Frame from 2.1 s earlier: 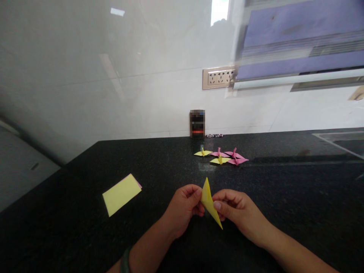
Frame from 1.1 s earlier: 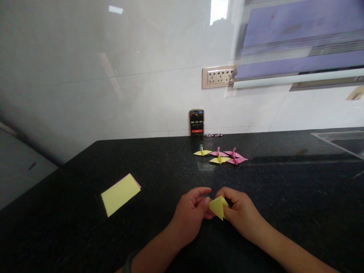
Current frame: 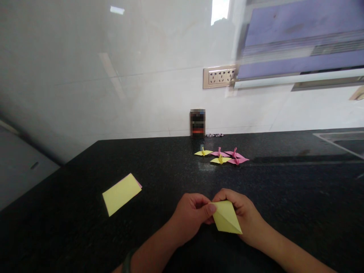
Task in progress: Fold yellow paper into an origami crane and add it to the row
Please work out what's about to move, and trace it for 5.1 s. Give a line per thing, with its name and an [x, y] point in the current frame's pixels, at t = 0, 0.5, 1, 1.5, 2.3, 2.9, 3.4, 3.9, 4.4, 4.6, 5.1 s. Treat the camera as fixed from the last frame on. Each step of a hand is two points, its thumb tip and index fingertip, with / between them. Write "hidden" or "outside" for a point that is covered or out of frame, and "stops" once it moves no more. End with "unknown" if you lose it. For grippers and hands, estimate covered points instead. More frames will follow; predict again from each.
partly folded yellow origami paper: [226, 218] [228, 218] [211, 192] [211, 195] [221, 203] [211, 191] [212, 192] [213, 191] [216, 198] [220, 203] [211, 189]
left hand: [219, 205]/[218, 212] [219, 212]/[219, 215] [205, 190]/[207, 197] [219, 210]/[220, 217] [223, 216]/[223, 228] [218, 208]/[218, 206] [202, 187]/[214, 211] [213, 199]/[213, 210] [216, 204]/[215, 217] [223, 214]/[224, 222] [215, 199]/[216, 204]
right hand: [215, 213]/[216, 212] [216, 218]/[220, 213] [214, 201]/[213, 202] [219, 195]/[218, 197] [222, 189]/[223, 196] [215, 197]/[220, 209] [216, 197]/[220, 208] [212, 202]/[210, 203] [220, 191]/[217, 189] [215, 204]/[221, 207] [217, 195]/[218, 200]

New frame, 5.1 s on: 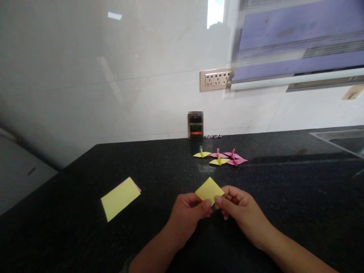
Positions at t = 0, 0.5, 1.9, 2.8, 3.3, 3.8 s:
partly folded yellow origami paper: [209, 191] [205, 198] [212, 208] [214, 211] stops
left hand: [213, 201]/[215, 206] [204, 193]/[205, 197] [206, 198]/[210, 195] [209, 206]/[210, 198] [210, 206]/[212, 201] [210, 205]/[210, 205]
right hand: [215, 197]/[216, 202] [215, 200]/[221, 199] [220, 201]/[220, 208] [213, 208]/[208, 205] stops

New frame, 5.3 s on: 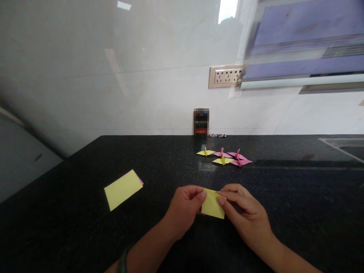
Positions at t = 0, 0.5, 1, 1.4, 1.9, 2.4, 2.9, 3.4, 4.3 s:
partly folded yellow origami paper: [213, 204] [211, 205] [212, 205] [209, 205] [209, 204] [211, 207] [212, 209] [220, 205] [208, 195]
left hand: [209, 192]/[215, 195] [207, 192]/[211, 198] [208, 193]/[211, 197] [209, 193]/[208, 197] [209, 193]/[208, 198] [216, 202]/[209, 205] [210, 193]/[210, 202] [219, 209]/[216, 216] [208, 192]/[213, 200]
right hand: [222, 202]/[216, 198] [224, 209]/[213, 201] [222, 210]/[211, 203] [223, 203]/[215, 199] [212, 204]/[219, 213] [213, 205]/[220, 215] [213, 205]/[219, 213] [219, 194]/[221, 206] [219, 200]/[220, 203]

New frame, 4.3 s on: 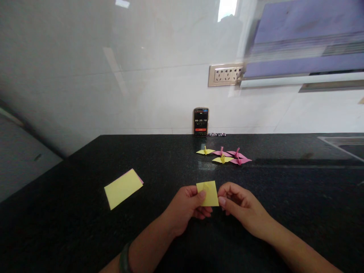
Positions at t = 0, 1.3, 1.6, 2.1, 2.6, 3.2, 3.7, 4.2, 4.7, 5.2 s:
partly folded yellow origami paper: [208, 193] [208, 193] [210, 194] [211, 191] [213, 193] [212, 193] [217, 207] [216, 204] stops
left hand: [208, 190]/[213, 199] [208, 190]/[212, 200] [209, 191]/[210, 200] [211, 194]/[212, 198] [213, 196]/[214, 200] [214, 198]/[212, 201] [216, 210]/[215, 212] [213, 198]/[215, 202] [212, 196]/[213, 203] [208, 194]/[208, 201]
right hand: [219, 198]/[220, 201] [221, 199]/[218, 187] [223, 201]/[213, 200] [219, 198]/[214, 199] [219, 194]/[217, 199] [219, 197]/[217, 198] [219, 214]/[218, 217] [212, 208]/[211, 212] [211, 210]/[210, 215] [211, 205]/[210, 214]

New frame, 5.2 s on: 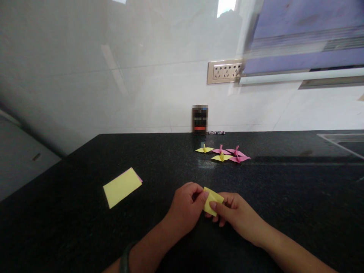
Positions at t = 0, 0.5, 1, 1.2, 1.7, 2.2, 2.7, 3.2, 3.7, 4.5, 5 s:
partly folded yellow origami paper: [213, 201] [213, 199] [213, 199] [213, 199] [214, 203] [214, 199] [217, 196] [215, 205] [211, 214] [213, 198] [210, 209]
left hand: [206, 193]/[206, 199] [208, 192]/[209, 199] [209, 193]/[209, 201] [208, 193]/[209, 201] [209, 196]/[208, 204] [213, 200]/[209, 205] [213, 201]/[211, 210] [214, 201]/[208, 203] [212, 198]/[208, 207] [212, 194]/[213, 201] [211, 192]/[218, 201]
right hand: [209, 203]/[208, 212] [211, 199]/[207, 211] [210, 201]/[206, 212] [210, 202]/[206, 212] [208, 205]/[209, 218] [210, 203]/[214, 217] [213, 198]/[213, 210] [209, 207]/[212, 221] [208, 216]/[211, 230] [213, 200]/[215, 209] [215, 203]/[209, 189]

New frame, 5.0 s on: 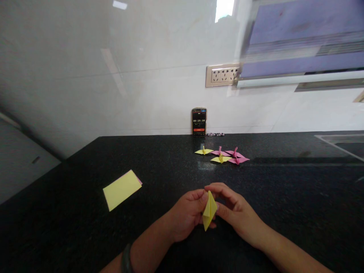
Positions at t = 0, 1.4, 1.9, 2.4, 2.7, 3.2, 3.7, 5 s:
partly folded yellow origami paper: [209, 210] [208, 199] [207, 201] [206, 204] [206, 204] [206, 202] [205, 202] [217, 210]
left hand: [210, 193]/[217, 202] [208, 193]/[209, 188] [204, 189]/[212, 193] [205, 190]/[212, 195] [205, 190]/[213, 194] [207, 190]/[209, 195] [207, 192]/[209, 195] [214, 204]/[211, 207]
right hand: [214, 204]/[208, 190] [214, 198]/[213, 199] [222, 203]/[211, 193] [218, 208]/[207, 201] [218, 209]/[208, 205] [216, 196]/[214, 205] [211, 203]/[213, 212] [215, 196]/[217, 202]

